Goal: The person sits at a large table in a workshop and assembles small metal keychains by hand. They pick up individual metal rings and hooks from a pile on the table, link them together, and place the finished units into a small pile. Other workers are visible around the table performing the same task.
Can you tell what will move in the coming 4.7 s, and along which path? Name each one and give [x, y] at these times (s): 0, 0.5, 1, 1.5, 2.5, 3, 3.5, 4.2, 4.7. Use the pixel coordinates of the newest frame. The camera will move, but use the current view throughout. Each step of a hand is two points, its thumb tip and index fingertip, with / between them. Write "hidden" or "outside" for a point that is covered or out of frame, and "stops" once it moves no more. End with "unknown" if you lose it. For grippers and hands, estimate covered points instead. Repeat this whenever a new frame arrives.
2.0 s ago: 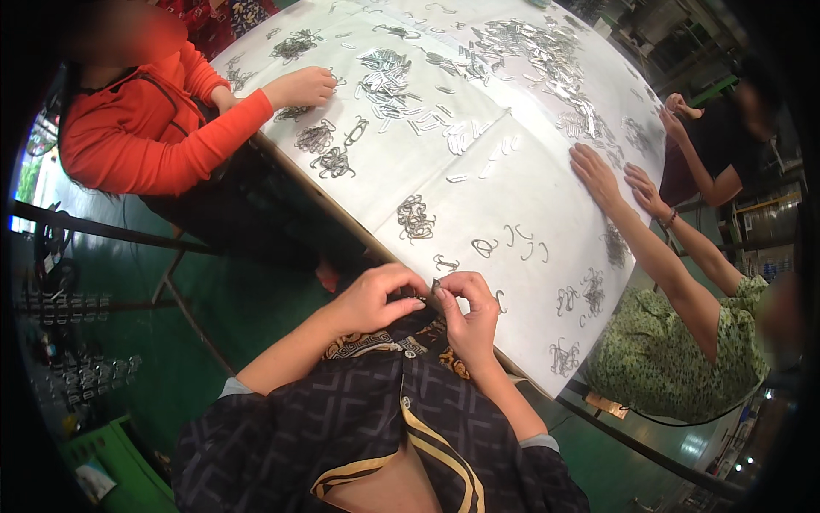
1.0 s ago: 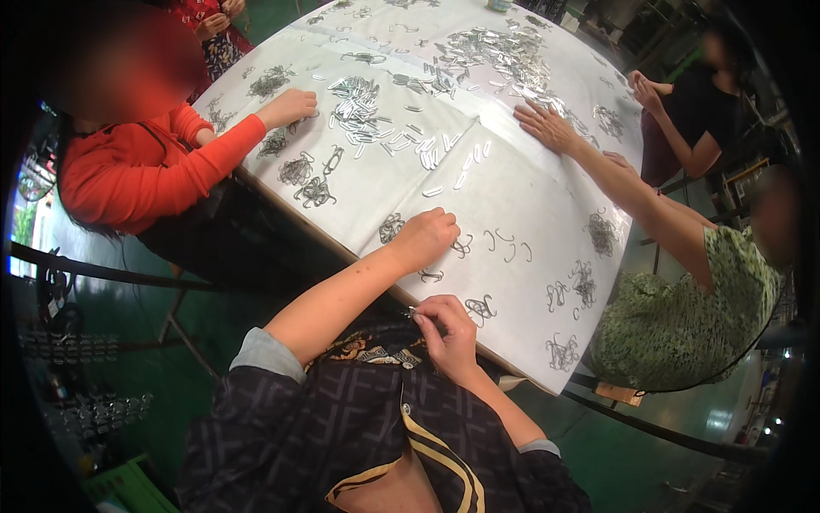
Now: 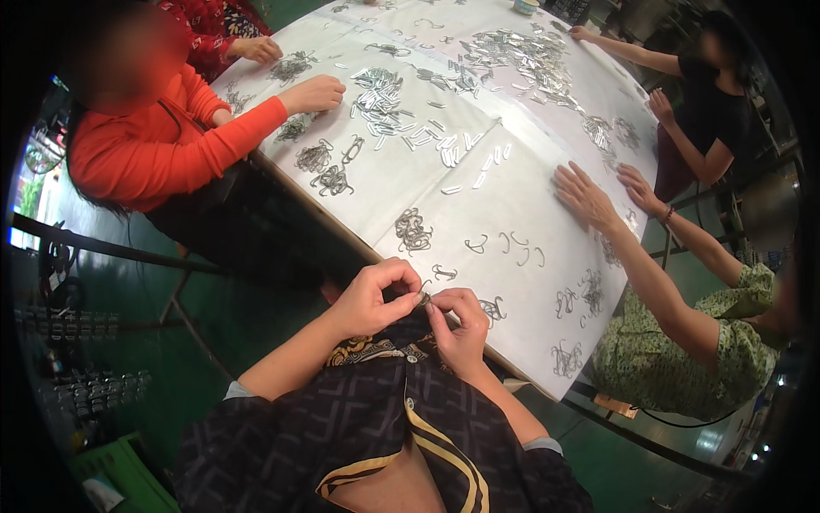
linked metal chain of plates and hooks: [424, 299] [416, 298] [413, 298] [418, 288] [405, 294] [402, 294] [396, 291] hidden hidden
curved metal wire hook: [425, 286] [412, 291] [403, 295] [408, 281] hidden hidden hidden hidden hidden
flat shiny metal link plate: [451, 190] [451, 190] [449, 187] [430, 257] hidden hidden hidden hidden hidden
bunch of shiny metal link plates: [381, 112] [381, 112] [381, 112] [381, 112] [384, 107] [431, 140] [471, 169] stops
left hand: [417, 297]/[413, 292] [413, 300]/[415, 294] [411, 305]/[411, 298] [415, 296]/[413, 289] [396, 112]/[375, 94] [460, 169]/[451, 145] [428, 145]/[407, 121] [466, 245]/[464, 244] [468, 237]/[465, 232]
right hand: [430, 305]/[432, 301] [456, 265]/[459, 256] [459, 197]/[458, 195] [438, 254]/[435, 255] [409, 301]/[410, 293] [405, 302]/[408, 294] [401, 299]/[406, 293] stops

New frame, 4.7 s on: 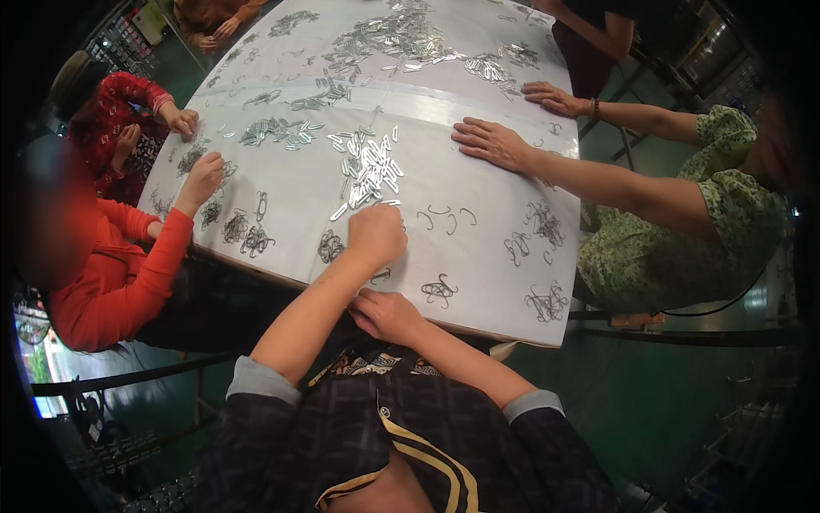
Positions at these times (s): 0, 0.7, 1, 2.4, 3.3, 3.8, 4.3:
curved metal wire hook: [425, 219] [425, 219] [425, 219] [425, 219] [408, 231] [388, 261] [364, 299]
left hand: [394, 232]/[390, 229] [343, 312]/[339, 311] [344, 315]/[344, 310] [357, 323]/[351, 315] [387, 248]/[390, 244] [397, 234]/[396, 233] [352, 313]/[350, 311]
right hand: [356, 318]/[354, 306] [359, 313]/[360, 310] [369, 303]/[367, 300] [358, 293]/[358, 287] [364, 318]/[360, 310] [369, 323]/[363, 313] [367, 317]/[362, 287]

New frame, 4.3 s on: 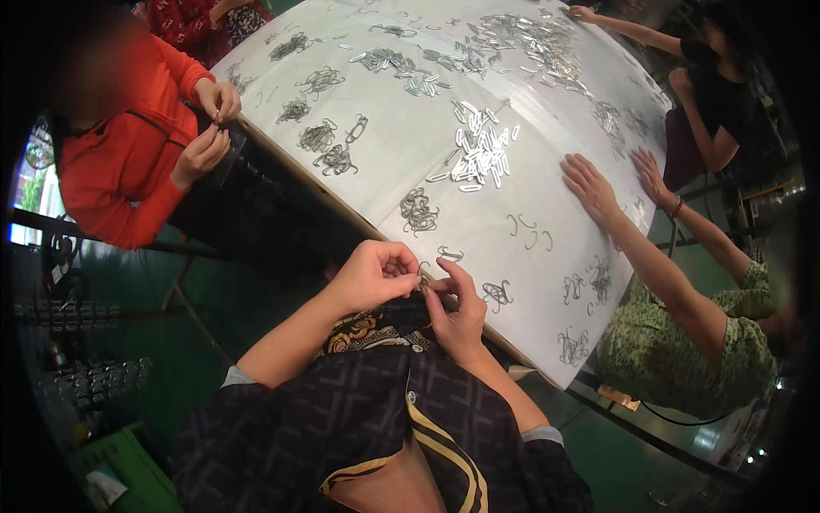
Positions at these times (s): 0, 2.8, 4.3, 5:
linked metal chain of plates and hooks: [424, 282] [418, 288] [417, 265] [415, 275]
flat shiny metal link plate: [438, 177] [438, 178] [421, 248] hidden
left hand: [418, 279]/[415, 276] [413, 292]/[413, 287] [412, 275]/[408, 267] [413, 236]/[418, 229]
right hand: [426, 288]/[440, 259] [446, 187]/[444, 185] [428, 252]/[426, 251] [422, 285]/[423, 280]

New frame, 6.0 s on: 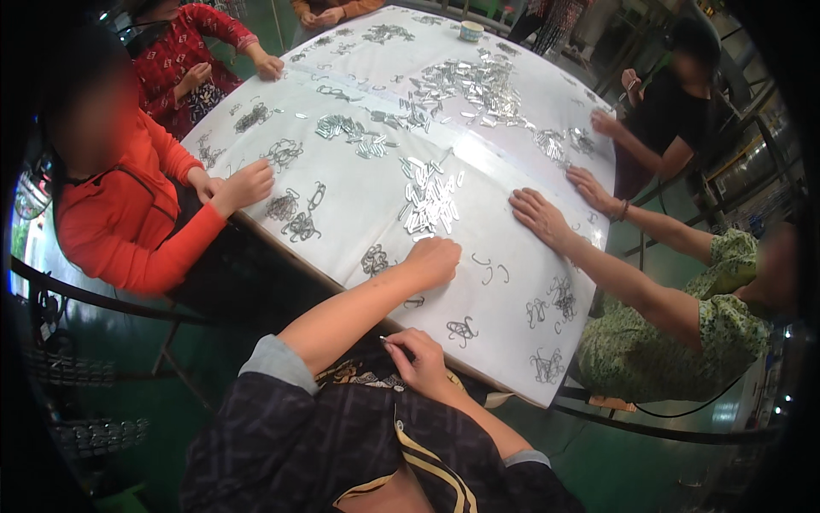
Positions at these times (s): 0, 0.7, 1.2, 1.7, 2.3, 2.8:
curved metal wire hook: hidden hidden hidden [378, 297] [377, 323] hidden
left hand: [448, 263]/[445, 262] [433, 265]/[434, 259] [437, 258]/[436, 256] [378, 306]/[373, 307] [378, 330]/[373, 328] [380, 337]/[377, 335]
right hand: [390, 347]/[390, 341] [384, 348]/[384, 341] [384, 349]/[384, 343] [392, 340]/[391, 336] [395, 337]/[394, 331] [426, 234]/[426, 221]

